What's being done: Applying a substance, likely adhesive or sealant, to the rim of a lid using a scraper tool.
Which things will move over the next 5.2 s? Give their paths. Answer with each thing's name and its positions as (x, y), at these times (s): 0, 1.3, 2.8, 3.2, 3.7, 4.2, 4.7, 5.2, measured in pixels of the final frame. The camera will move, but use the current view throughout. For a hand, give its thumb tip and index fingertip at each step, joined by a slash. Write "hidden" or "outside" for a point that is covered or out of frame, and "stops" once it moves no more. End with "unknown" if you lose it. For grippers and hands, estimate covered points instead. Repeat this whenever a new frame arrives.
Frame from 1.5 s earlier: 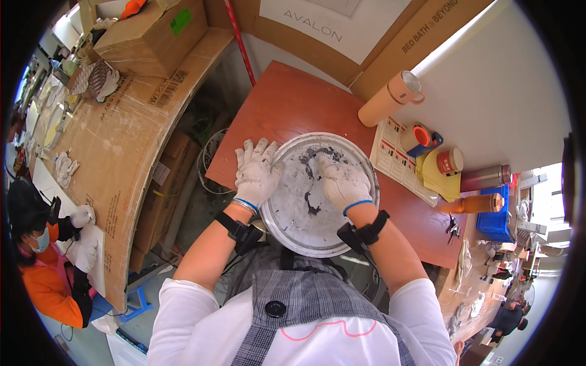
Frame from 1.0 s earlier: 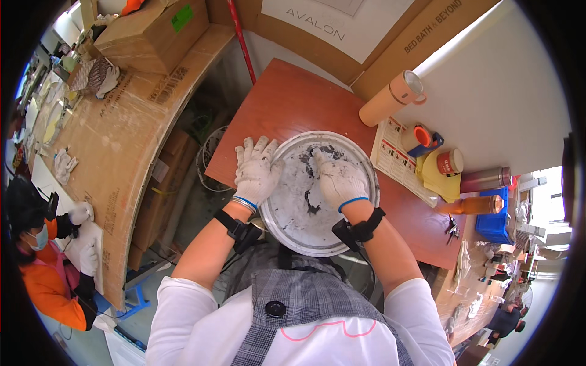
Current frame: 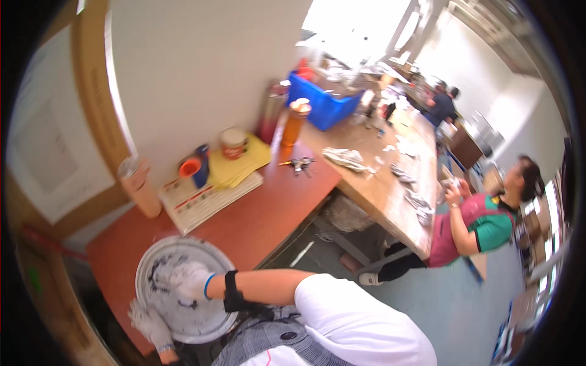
round grey bucket lid with putty: (186, 289) (188, 284) (191, 268) (188, 276) (185, 284) stops
small metal scraper: (167, 271) (201, 259) (227, 256) (220, 259) stops
left hand: (148, 311)/(133, 304) (150, 297)/(134, 291) (156, 305)/(138, 303) (150, 301)/(142, 300) (150, 303)/(136, 301) stops
right hand: (173, 284)/(166, 278) (209, 266)/(196, 256) (238, 270)/(216, 258) (231, 273)/(212, 262) (226, 269)/(210, 255) stops

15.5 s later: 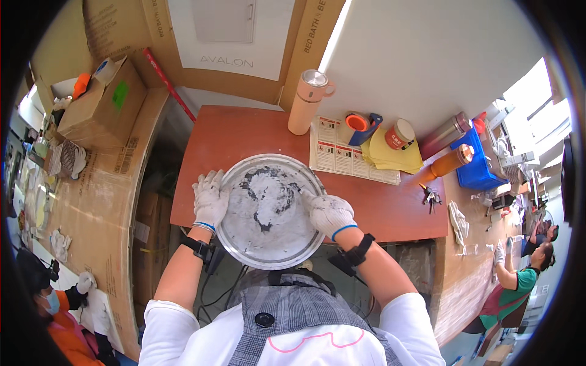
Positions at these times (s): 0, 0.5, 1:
small metal scraper: (306, 197) (303, 192) (303, 185)

